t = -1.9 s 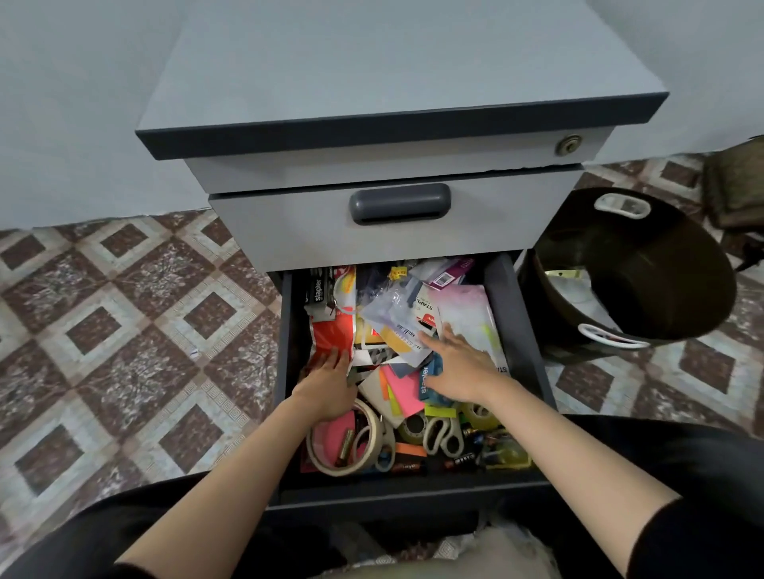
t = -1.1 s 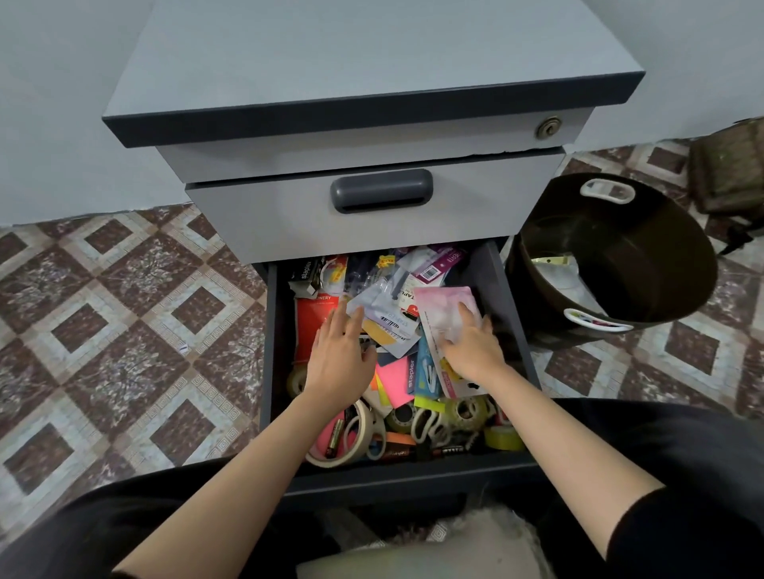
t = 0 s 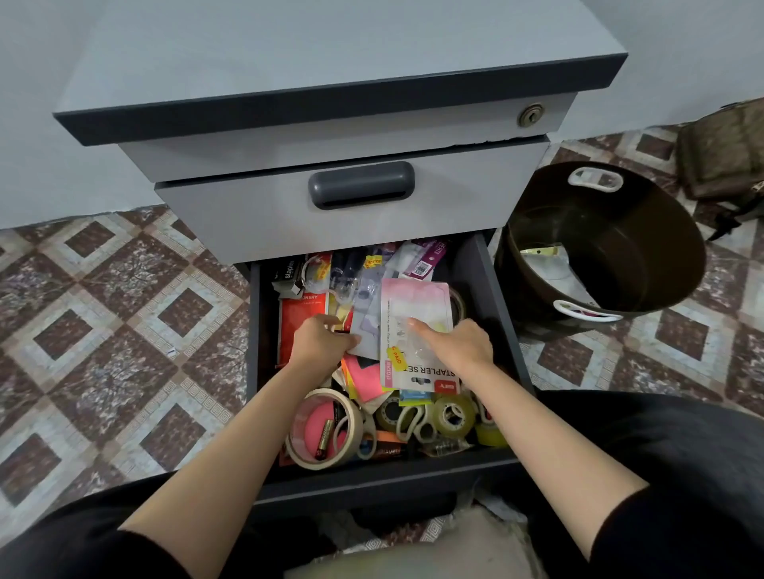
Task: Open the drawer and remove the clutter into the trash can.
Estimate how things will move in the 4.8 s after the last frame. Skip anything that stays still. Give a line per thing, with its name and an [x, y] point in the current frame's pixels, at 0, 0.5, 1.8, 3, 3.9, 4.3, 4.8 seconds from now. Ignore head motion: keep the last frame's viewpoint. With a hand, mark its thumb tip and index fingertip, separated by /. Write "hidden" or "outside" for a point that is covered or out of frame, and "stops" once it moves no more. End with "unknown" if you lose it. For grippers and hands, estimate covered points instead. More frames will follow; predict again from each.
pink and white stapler set card: [417, 335] [403, 342] [404, 370] [404, 395] [396, 385] [401, 386] [459, 402]
purple and white packaging: [419, 260] [419, 260] [419, 260] [419, 274] [383, 336] [391, 333] [457, 343]
torn white precaution card with barcode: [368, 325] [361, 362] [381, 299] [380, 309] hidden hidden hidden
left hand: [357, 336]/[337, 319] [353, 337]/[349, 326] [386, 356]/[391, 353] [384, 352]/[390, 341] [363, 326]/[371, 330] [380, 329]/[365, 312] [454, 352]/[449, 318]
right hand: [400, 315]/[444, 335] [402, 331]/[431, 340] [406, 344]/[404, 340] [420, 291]/[415, 294] [392, 338]/[406, 317] [394, 324]/[412, 295] [475, 350]/[481, 313]

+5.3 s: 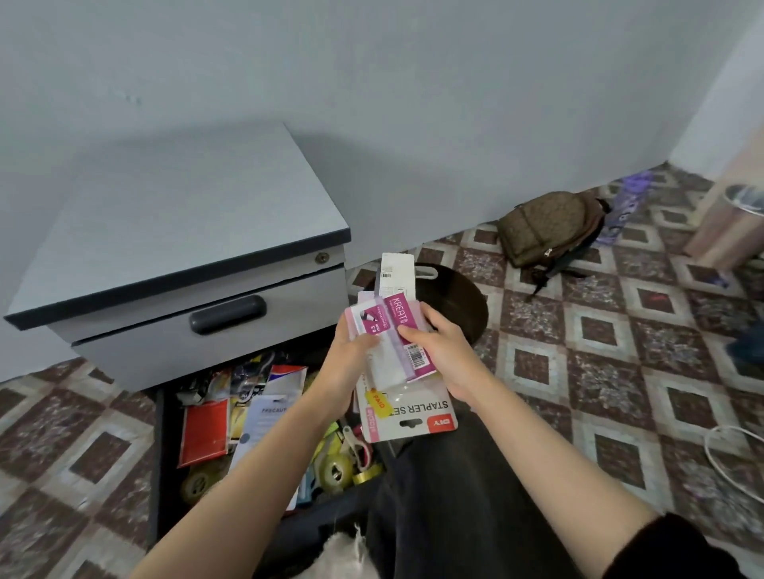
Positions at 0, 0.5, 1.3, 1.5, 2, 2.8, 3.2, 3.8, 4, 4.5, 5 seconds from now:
pink and white stapler set card: [400, 388] [421, 363] [403, 339] stops
purple and white packaging: [393, 339] [415, 330] [393, 331] stops
torn white precaution card with barcode: [263, 436] [263, 436] [263, 436] [263, 436] [263, 436] [262, 454] [269, 455] [275, 446] [277, 446] [278, 433] [285, 444]
left hand: [377, 331]/[375, 306] [401, 324]/[407, 328] [363, 334]/[349, 317] [308, 364]/[294, 341] [202, 443]/[195, 433] [238, 445]/[237, 446] [250, 453]/[250, 462] [257, 445]/[265, 446] [259, 449]/[261, 457] [252, 415]/[246, 419] [263, 420]/[270, 430]
right hand: [397, 327]/[395, 306] [427, 316]/[424, 313] [399, 320]/[407, 306] [348, 338]/[355, 318] [279, 397]/[280, 388] [283, 442]/[302, 432] [283, 455]/[292, 455] [280, 453]/[285, 448] [282, 451]/[284, 449] [273, 429]/[272, 431] [277, 427]/[276, 419]

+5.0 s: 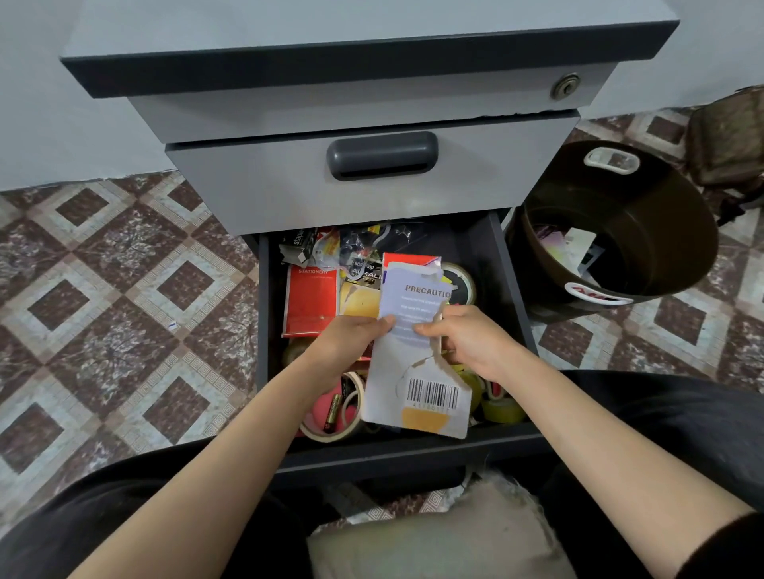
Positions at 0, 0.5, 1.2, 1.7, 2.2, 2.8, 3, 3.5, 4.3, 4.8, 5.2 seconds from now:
torn white precaution card with barcode: [417, 351] [465, 345] [487, 328] [483, 319] [447, 312] [465, 301] [479, 294] [480, 296] [440, 340] [440, 340] [425, 347]
clear wrapper with red and blue header: [409, 263] [440, 270] [473, 249] [492, 238] [445, 233] [467, 220] [486, 216] [487, 217] [408, 259] [414, 260] [400, 272]
blue stapler box: [426, 370] [426, 370] [412, 397] [385, 347] [399, 311] [444, 291] [465, 282] [465, 284] [423, 338] [424, 335] [413, 347]
clear plastic blister with white rim: [454, 422] [454, 422] [454, 422] [454, 422] [454, 422] [454, 422] [454, 422] [449, 424] [412, 325] [415, 315] [401, 321]
left hand: [394, 316]/[399, 329] [379, 327]/[382, 328] [414, 391]/[398, 362] [383, 350]/[373, 339] [391, 311]/[387, 301] [414, 316]/[404, 320] [431, 381]/[410, 405] [467, 436]/[441, 416] [423, 326]/[393, 307] [423, 308]/[406, 302] [405, 326]/[401, 313]
right hand: [410, 329]/[406, 317] [456, 325]/[446, 318] [487, 304]/[479, 302] [494, 296]/[481, 288] [454, 296]/[441, 281] [447, 280]/[450, 273] [472, 267]/[476, 263] [471, 267]/[475, 265] [417, 306]/[409, 311] [414, 303]/[411, 299] [397, 310]/[401, 307]

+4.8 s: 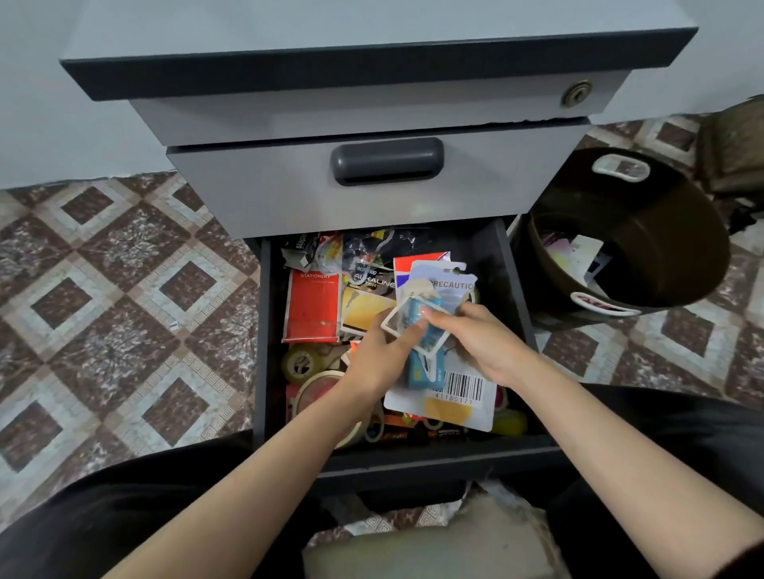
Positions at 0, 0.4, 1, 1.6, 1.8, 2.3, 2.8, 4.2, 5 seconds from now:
torn white precaution card with barcode: [442, 347] [426, 352] [483, 318] [592, 266] [602, 236] [586, 264] stops
clear wrapper with red and blue header: [417, 266] [405, 281] [505, 247] [697, 163] [707, 133] hidden hidden hidden hidden
blue stapler box: [426, 344] [409, 349] [471, 314] [593, 254] [607, 225] [552, 250] stops
clear plastic blister with white rim: [417, 324] [402, 329] [511, 303] [697, 217] [702, 187] hidden hidden hidden hidden
left hand: [425, 317]/[409, 309] [406, 335]/[403, 321] [495, 296]/[483, 276] [689, 229]/[670, 241] [698, 195]/[677, 211] [646, 220]/[587, 205] [484, 318]/[449, 284] [349, 342]/[340, 286] [345, 331]/[349, 284]
right hand: [416, 311]/[413, 307] [399, 318]/[403, 314] [531, 286]/[555, 287] [706, 212]/[697, 231] [718, 175]/[715, 192] [718, 198]/[731, 201] [543, 276]/[540, 270] [404, 328]/[399, 331] [412, 311]/[407, 319]

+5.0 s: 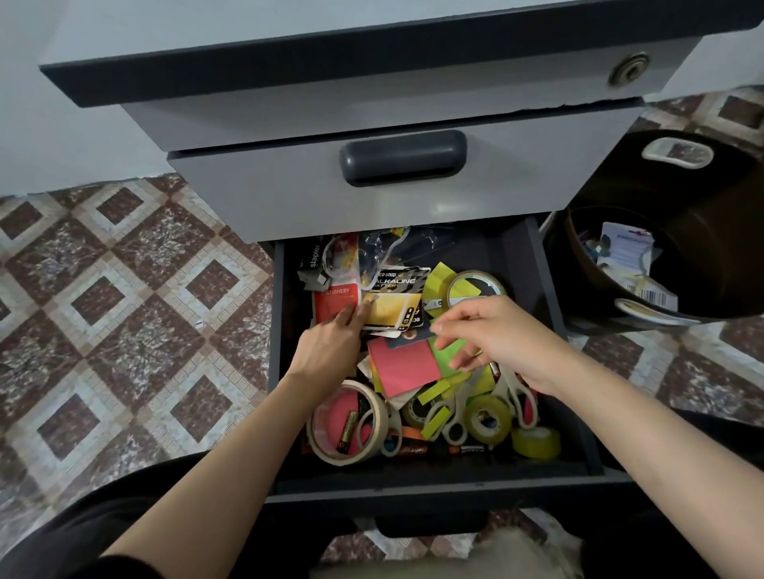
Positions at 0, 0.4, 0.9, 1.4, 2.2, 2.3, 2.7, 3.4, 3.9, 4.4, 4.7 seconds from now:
red DIY stationery packet: [339, 298] [363, 339] [381, 365] [393, 371] [398, 377] [395, 380] [404, 364] [432, 377] [414, 361] [430, 373] [427, 391]
black and gold alkaline battery pack: [393, 302] [432, 358] [446, 389] [444, 391] [447, 409] [448, 410] [466, 383] [484, 366] [465, 362] [472, 361] [472, 386]
left hand: [361, 337]/[366, 288] [397, 384]/[419, 332] [374, 336]/[349, 323] [388, 342]/[379, 332] [396, 341]/[396, 346] [396, 346]/[400, 346] [401, 331]/[398, 330] [431, 346]/[431, 334] [410, 332]/[418, 330] [433, 340]/[435, 330] [426, 347]/[433, 351]
right hand: [431, 322]/[426, 330] [445, 317]/[440, 327] [469, 331]/[471, 335] [456, 361]/[462, 341] [448, 382]/[456, 372] [448, 386]/[453, 376] [451, 347]/[460, 338] [485, 317]/[470, 321] [450, 350]/[448, 346] [453, 308]/[448, 319] [445, 356]/[434, 349]

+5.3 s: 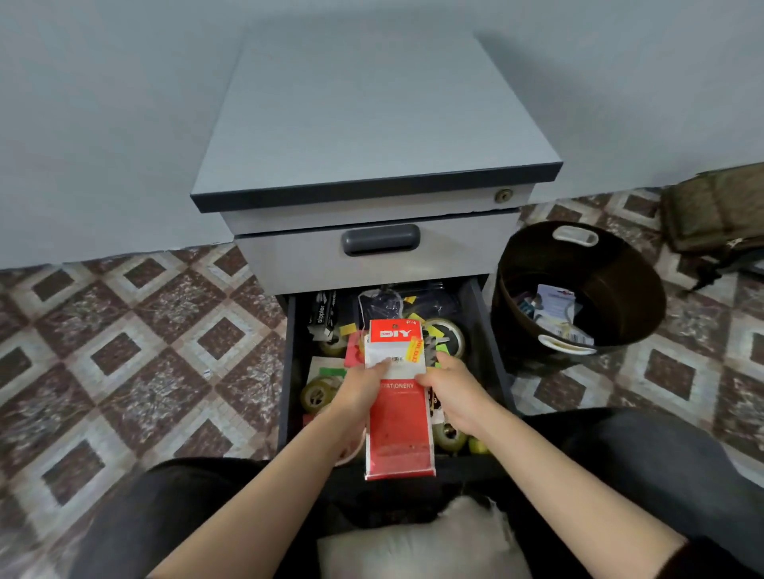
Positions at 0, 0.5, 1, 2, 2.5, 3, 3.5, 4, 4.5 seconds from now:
red DIY stationery packet: [398, 398] [470, 351] [557, 309] stops
black and gold alkaline battery pack: [436, 394] [506, 341] [584, 281] [538, 302] stops
black stapler box: [321, 315] [321, 315] [321, 315] [321, 315] [321, 315] [321, 315] [321, 315] [321, 314] [393, 342]
left hand: [390, 361]/[399, 367] [480, 349]/[498, 345] [588, 302]/[575, 299] [542, 310]/[520, 277] [385, 388]/[376, 363] [348, 383]/[342, 367] [335, 352]/[333, 321] [334, 349]/[333, 328] [402, 365]/[409, 354]
right hand: [415, 377]/[406, 359] [512, 345]/[500, 332] [629, 292]/[628, 278] [635, 288]/[621, 277] [474, 340]/[467, 348] [419, 356]/[417, 359] [407, 365]/[402, 370] [395, 350]/[395, 356] [400, 328]/[410, 339]

